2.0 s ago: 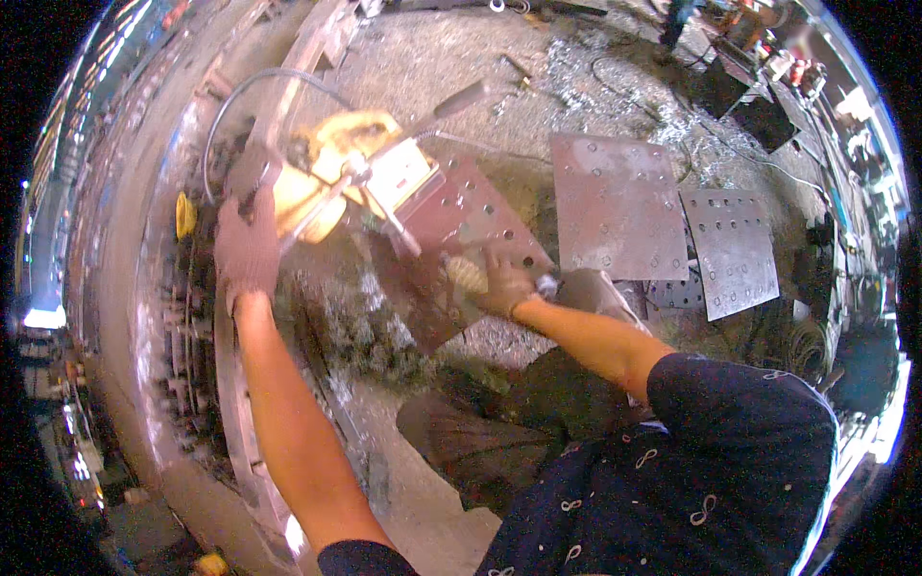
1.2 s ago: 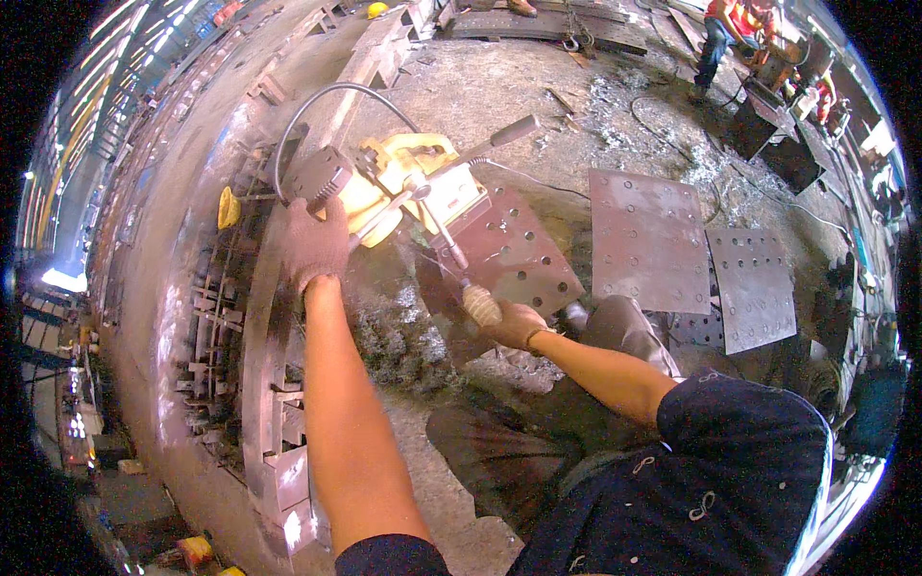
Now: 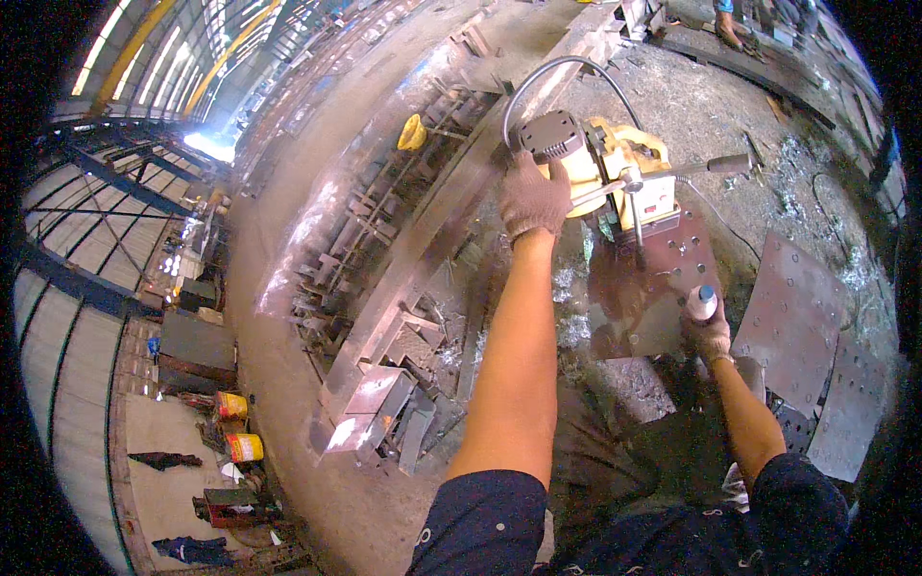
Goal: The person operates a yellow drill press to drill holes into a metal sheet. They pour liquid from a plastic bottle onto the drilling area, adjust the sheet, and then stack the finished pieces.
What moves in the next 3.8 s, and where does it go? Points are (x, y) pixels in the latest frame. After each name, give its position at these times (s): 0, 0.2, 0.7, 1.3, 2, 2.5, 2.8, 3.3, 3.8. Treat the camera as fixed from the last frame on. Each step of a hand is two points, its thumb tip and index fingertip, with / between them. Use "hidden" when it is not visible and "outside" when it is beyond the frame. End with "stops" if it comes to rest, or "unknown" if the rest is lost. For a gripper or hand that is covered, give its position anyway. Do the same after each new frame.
left hand: (555, 163)/(528, 165) (554, 158)/(527, 157) (546, 170)/(526, 174) (546, 167)/(529, 181) (544, 176)/(527, 185) (543, 172)/(529, 185) (543, 175)/(527, 189) (542, 180)/(520, 189) (534, 180)/(517, 180)
right hand: (698, 310)/(701, 291) (694, 315)/(700, 302) (657, 405)/(659, 389) (657, 401)/(660, 387) (655, 404)/(659, 387) (655, 400)/(660, 386) (655, 400)/(662, 387) (656, 401)/(660, 392) (654, 401)/(656, 391)

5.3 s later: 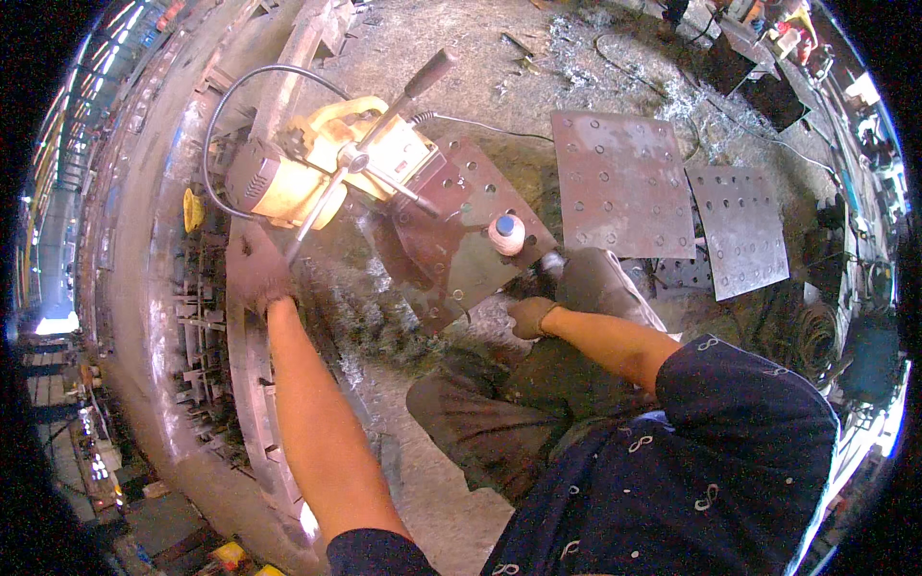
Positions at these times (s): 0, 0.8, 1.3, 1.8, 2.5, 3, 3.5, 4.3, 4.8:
yellow magnetic drill press: (329, 166) (300, 174) (312, 157) (319, 161) (296, 181) (311, 163) (317, 154) (327, 159) (324, 144)
plastic bottle with blue cap: (507, 233) (507, 233) (507, 233) (507, 233) (507, 233) (507, 233) (507, 233) (462, 274) (417, 312)
left hand: (248, 224)/(250, 239) (503, 122)/(490, 107) (415, 166)/(408, 181) (421, 160)/(427, 168) (434, 185)/(431, 175) (433, 277)/(426, 279) (369, 296)/(362, 291) (452, 274)/(433, 276) (396, 304)/(383, 307)
right hand: (518, 330)/(515, 317) (350, 159)/(330, 111) (445, 138)/(443, 128) (455, 141)/(440, 130) (433, 180)/(429, 165) (442, 172)/(443, 163) (447, 205)/(457, 196) (438, 211)/(443, 202) (435, 208)/(438, 196)

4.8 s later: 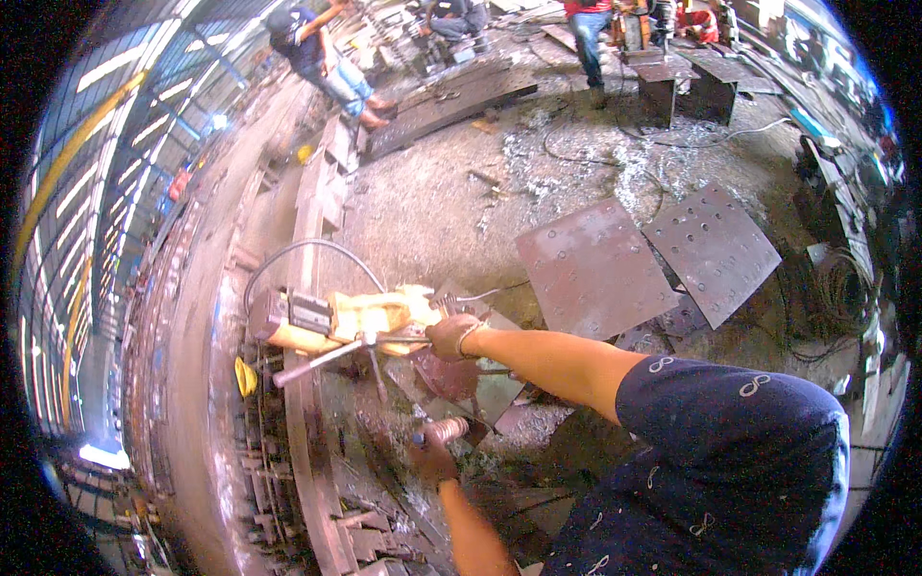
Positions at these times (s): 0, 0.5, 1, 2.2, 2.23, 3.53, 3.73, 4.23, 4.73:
yellow magnetic drill press: (346, 320) (357, 315) (347, 315) (434, 309) (431, 309) (442, 304) (442, 300) (443, 303) (466, 293)
left hand: (429, 428)/(422, 433) (436, 363)/(436, 362) (427, 345)/(440, 352) (530, 347)/(540, 361) (530, 346)/(540, 360) (369, 277)/(314, 268) (385, 266)/(321, 263) (373, 279)/(336, 258) (399, 259)/(362, 234)
right hand: (439, 350)/(441, 340) (453, 352)/(453, 341) (376, 329)/(374, 299) (451, 314)/(468, 302) (452, 314)/(468, 301) (557, 313)/(554, 308) (554, 259)/(550, 257) (558, 290)/(557, 284) (588, 307)/(585, 299)

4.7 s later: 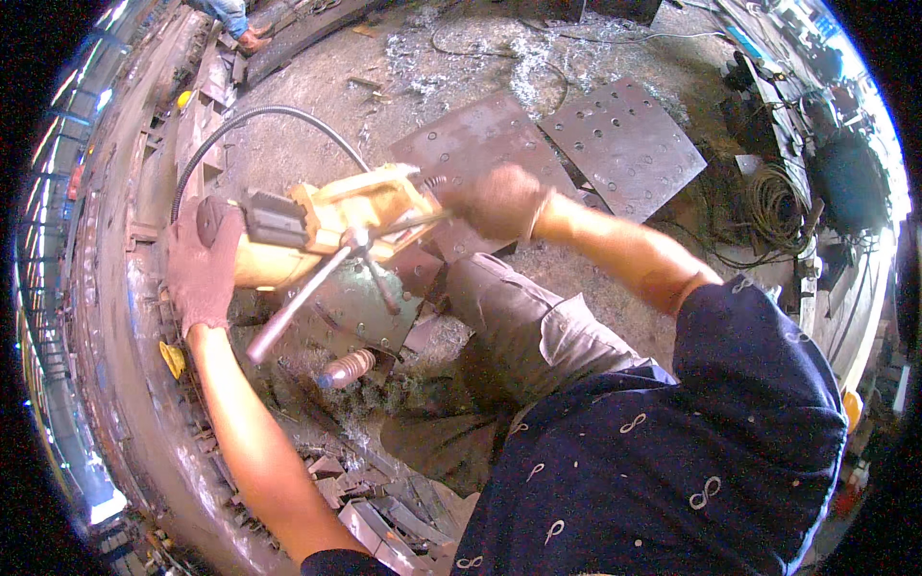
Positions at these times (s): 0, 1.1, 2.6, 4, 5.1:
yellow magnetic drill press: (314, 230) (367, 190) (447, 150) (499, 117) (478, 131)
left hand: (232, 213)/(194, 195) (276, 158)/(228, 171) (308, 104)/(286, 68) (516, 32)/(414, 9) (441, 493)/(446, 490)
right hand: (467, 220)/(463, 210) (504, 141)/(495, 139) (547, 234)/(542, 220) (612, 99)/(610, 97) (508, 236)/(499, 225)

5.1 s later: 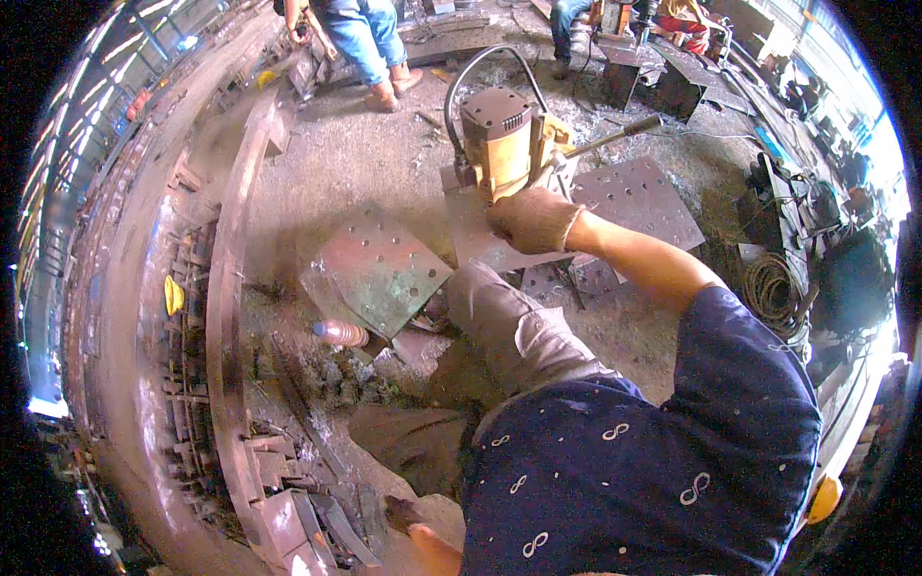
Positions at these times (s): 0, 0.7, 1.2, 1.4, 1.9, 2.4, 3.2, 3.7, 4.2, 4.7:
plastic bottle with blue cap: (340, 333) (340, 333) (340, 333) (340, 333) (331, 327) (324, 373) (369, 492) (338, 498) (314, 402) (380, 332)
small triangular metal plate: (346, 269) (346, 269) (346, 269) (346, 269) (333, 286) (364, 250) (379, 270) (298, 334) (574, 269) (631, 262)
left hand: (388, 492)/(393, 492) (408, 477)/(413, 478) (335, 454)/(342, 450) (326, 415)/(331, 413) (336, 323)/(316, 326) (318, 379)/(313, 390) (353, 491)/(358, 502) (334, 494)/(332, 501) (337, 380)/(322, 376) (342, 348)/(326, 332)
right hand: (516, 232)/(511, 224) (546, 254)/(543, 248) (549, 254)/(549, 243) (484, 255)/(487, 240) (383, 337)/(387, 333) (398, 285)/(400, 276) (418, 313)/(416, 306) (348, 364)/(344, 353) (585, 303)/(583, 300) (627, 298)/(625, 296)

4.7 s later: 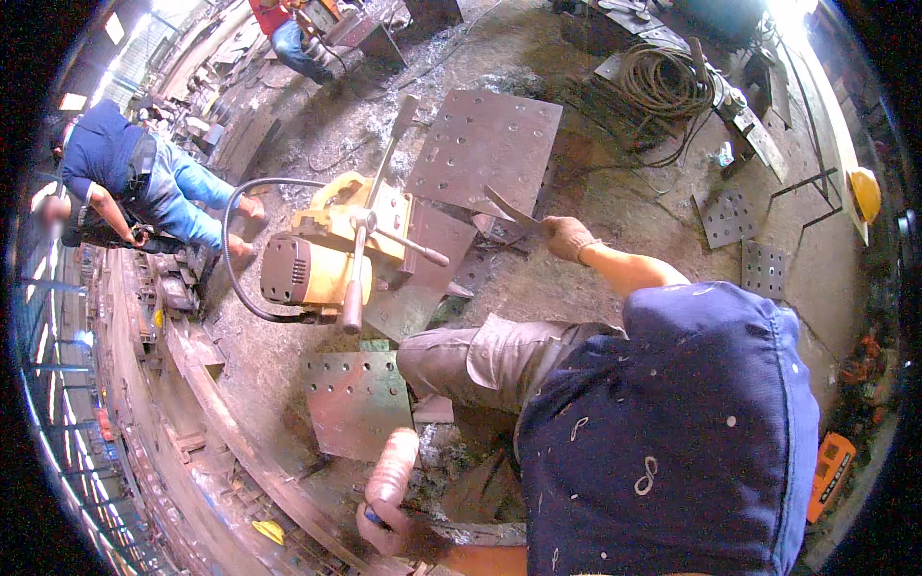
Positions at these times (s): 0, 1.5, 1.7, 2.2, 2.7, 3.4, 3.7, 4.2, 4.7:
plastic bottle with blue cap: (390, 472) (501, 145) (505, 160) stops
small triangular metal plate: (511, 212) (480, 172) (480, 172) (480, 172) (480, 172) hidden hidden hidden hidden
yellow and red paint bucket: hidden hidden hidden hidden hidden (508, 429) (510, 432) (515, 421) (539, 402)
left hand: (379, 509)/(361, 507) (415, 484)/(406, 481) (433, 545)/(433, 540) (436, 537)/(437, 529) (534, 484)/(541, 476) (590, 480)/(599, 469) (578, 518)/(589, 507) (517, 465)/(519, 456) (586, 431)/(586, 408)
right hand: (543, 235)/(540, 231) (496, 165)/(516, 141) (499, 166)/(515, 145) (520, 240)/(521, 223) (448, 436)/(440, 417) (511, 439)/(523, 409) (530, 431)/(537, 418) (565, 430)/(577, 430) (577, 401)/(582, 398)

